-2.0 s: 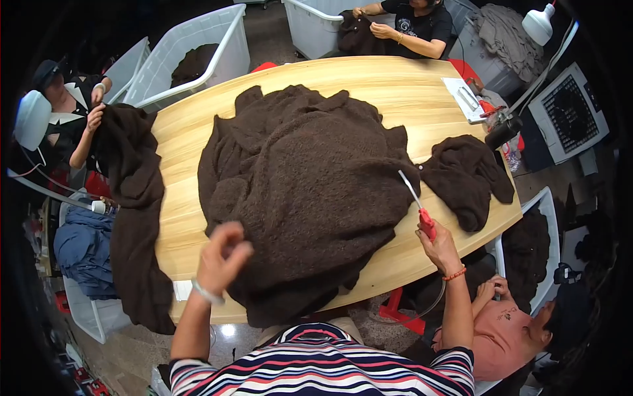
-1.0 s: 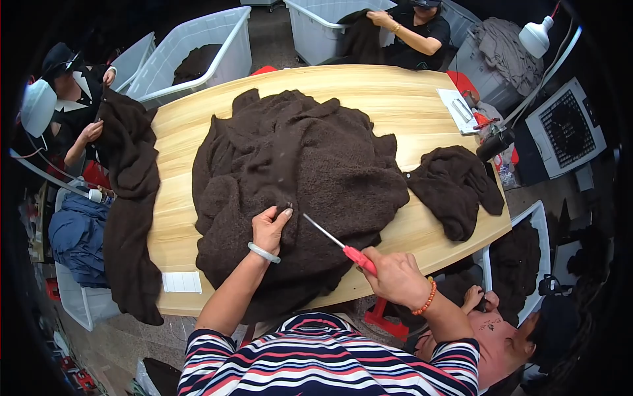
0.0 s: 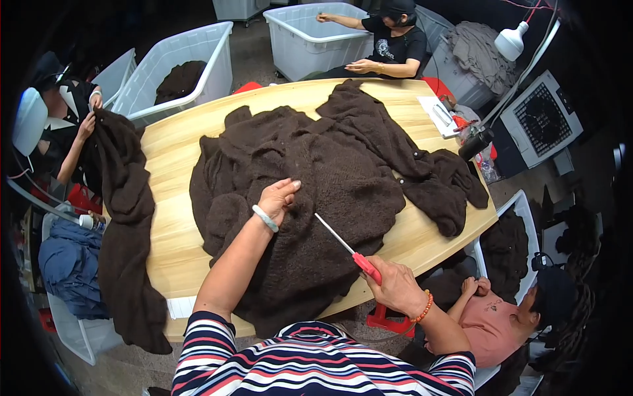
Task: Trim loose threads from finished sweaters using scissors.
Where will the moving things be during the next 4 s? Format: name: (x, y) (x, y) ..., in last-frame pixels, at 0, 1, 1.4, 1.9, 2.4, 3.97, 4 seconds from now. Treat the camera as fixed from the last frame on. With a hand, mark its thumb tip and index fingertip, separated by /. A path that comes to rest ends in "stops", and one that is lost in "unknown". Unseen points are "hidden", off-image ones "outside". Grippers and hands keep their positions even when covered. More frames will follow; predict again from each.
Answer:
red air blow gun: (364, 264) (353, 226) (351, 219) (355, 254) (363, 247) (360, 273) (359, 276)
left hand: (297, 182)/(296, 182) (303, 173)/(302, 173) (302, 180)/(302, 181) (289, 186)/(288, 176) (280, 169)/(287, 170) (299, 211)/(290, 216) (298, 210)/(289, 217)
right hand: (365, 276)/(366, 264) (357, 239)/(362, 231) (362, 232)/(367, 230) (363, 265)/(367, 259) (370, 257)/(372, 250) (370, 278)/(374, 271) (371, 282)/(374, 274)

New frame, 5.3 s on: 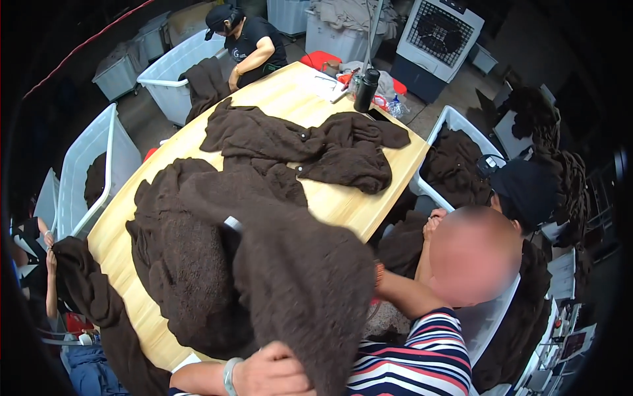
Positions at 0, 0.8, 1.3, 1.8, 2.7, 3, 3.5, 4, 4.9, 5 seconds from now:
red air blow gun: hidden (359, 180) (349, 215) (358, 236) (312, 251) (330, 262) (322, 264) (303, 292) (305, 316) (302, 319)
dark brown knit cardigan: (297, 277) (392, 233) stops
dark brown knit cardigan: (259, 139) (259, 139) (259, 139) (253, 142) (213, 229) (227, 230) (208, 239) (213, 242) (208, 245) (207, 245)
left hand: outside/(317, 393) (303, 204)/(297, 196) (304, 177)/(298, 149) (268, 142)/(270, 132) (238, 264)/(212, 225) (159, 208)/(160, 192) (264, 266)/(266, 243) (257, 242)/(256, 240) (242, 275)/(242, 259) (245, 273)/(243, 257)
right hand: (333, 276)/(317, 255) (365, 192)/(366, 188) (349, 223)/(348, 211) (358, 243)/(357, 231) (313, 262)/(308, 243) (328, 271)/(326, 253) (323, 274)/(320, 256) (312, 300)/(309, 289) (311, 324)/(307, 313) (309, 325)/(301, 314)

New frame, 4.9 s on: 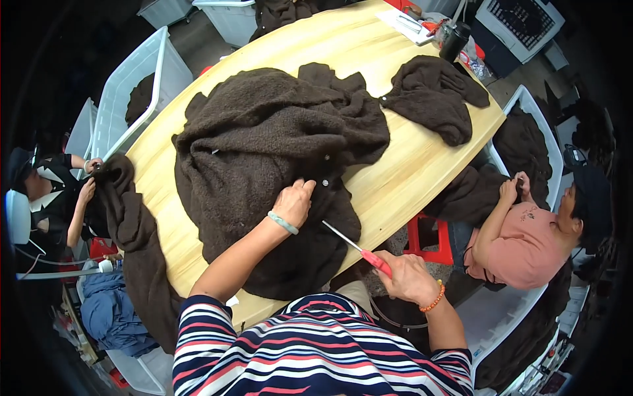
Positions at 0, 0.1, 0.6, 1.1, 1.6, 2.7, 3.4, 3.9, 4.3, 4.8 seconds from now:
red air blow gun: (374, 260) (371, 263) (382, 236) (372, 239) (371, 239) (367, 256) (352, 172) (368, 136) (350, 119) (341, 121)
dark brown knit cardigan: (272, 163) (272, 163) (272, 161) (279, 156) (276, 161) (275, 161) (273, 175) (268, 172) (260, 156) (252, 157)
left hand: (308, 202)/(312, 184) (313, 200)/(314, 182) (326, 173)/(329, 166) (310, 198)/(311, 198) (317, 177)/(315, 174) (306, 219)/(306, 215) (293, 255)/(288, 246) (277, 233)/(283, 226) (205, 218)/(214, 207) (199, 212)/(207, 200)
right hand: (379, 271)/(377, 258) (377, 272)/(372, 258) (385, 245)/(385, 232) (381, 250)/(379, 238) (379, 249)/(379, 241) (374, 265)/(377, 256) (347, 187)/(345, 169) (355, 154)/(351, 147) (335, 139)/(333, 131) (328, 140)/(326, 135)

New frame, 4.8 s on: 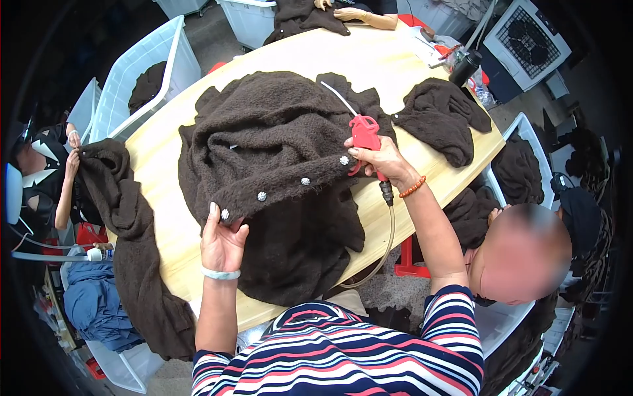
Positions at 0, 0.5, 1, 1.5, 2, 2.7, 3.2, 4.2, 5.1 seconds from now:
red air blow gun: (365, 134) (355, 149) (352, 221) (387, 238) (326, 155) (393, 73) (416, 202) (410, 110) (398, 203)
dark brown knit cardigan: (272, 158) (276, 160) (280, 165) (265, 176) (273, 190) (271, 165) (304, 186) (332, 176) (303, 196)
left hand: (212, 209)/(221, 197) (250, 166)/(234, 159) (245, 172)/(237, 165) (281, 180)/(271, 166) (354, 306)/(354, 288) (277, 298)/(269, 291) (231, 281)/(219, 279) (294, 191)/(293, 181) (251, 213)/(245, 204)
right hand: (351, 151)/(348, 146) (345, 163)/(346, 161) (350, 233)/(356, 219) (382, 249)/(384, 238) (313, 177)/(315, 144) (381, 89)/(377, 68) (409, 212)/(412, 198) (393, 127)/(396, 116) (389, 211)/(389, 196)

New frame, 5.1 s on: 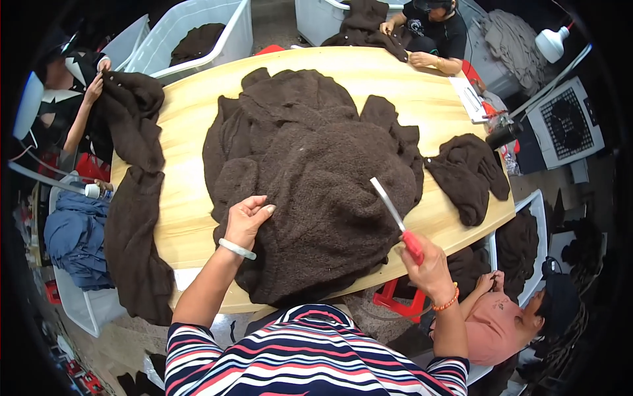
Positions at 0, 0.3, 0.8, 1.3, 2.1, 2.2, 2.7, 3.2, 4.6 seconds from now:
red air blow gun: (412, 246) (344, 279) (344, 241) (329, 240) (345, 208) (349, 200) (345, 220) (324, 230) (327, 260)
left hand: (271, 208)/(268, 197) (263, 208)/(263, 202) (283, 176)/(287, 170) (282, 178)/(282, 176) (298, 160)/(292, 166) (296, 163)/(296, 165) (274, 167)/(276, 170) (274, 169)/(273, 171) (259, 207)/(261, 205)
right hand: (403, 250)/(407, 237) (348, 286)/(350, 272) (339, 251)/(344, 236) (332, 251)/(342, 242) (349, 219)/(362, 216) (347, 216)/(361, 211) (345, 232)/(357, 227) (329, 242)/(341, 235) (334, 272)/(345, 264)

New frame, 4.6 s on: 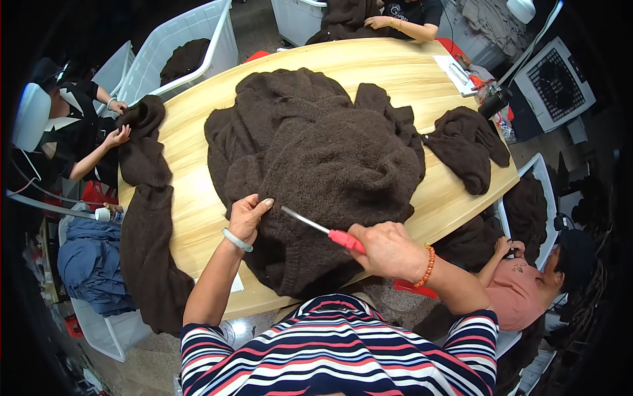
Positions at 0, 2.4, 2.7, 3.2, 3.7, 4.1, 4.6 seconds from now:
red air blow gun: (344, 240) (468, 229) (442, 200) (357, 206) (365, 198) (451, 161) (418, 118)
dark brown knit cardigan: (326, 193) (476, 151) stops
dark brown knit cardigan: hidden (350, 153) (335, 174) (325, 187) (311, 196) (335, 200) (315, 173)
left hand: (272, 202)/(274, 200) (375, 188)/(374, 159) (316, 226)/(315, 210) (313, 236)/(310, 224) (322, 281)/(310, 248) (266, 254)/(272, 236) (309, 213)/(287, 178)
right hand: (353, 250)/(362, 241) (463, 232)/(466, 219) (437, 205)/(437, 189) (354, 222)/(342, 201) (356, 211)/(356, 198) (430, 174)/(432, 156) (403, 124)/(406, 130)

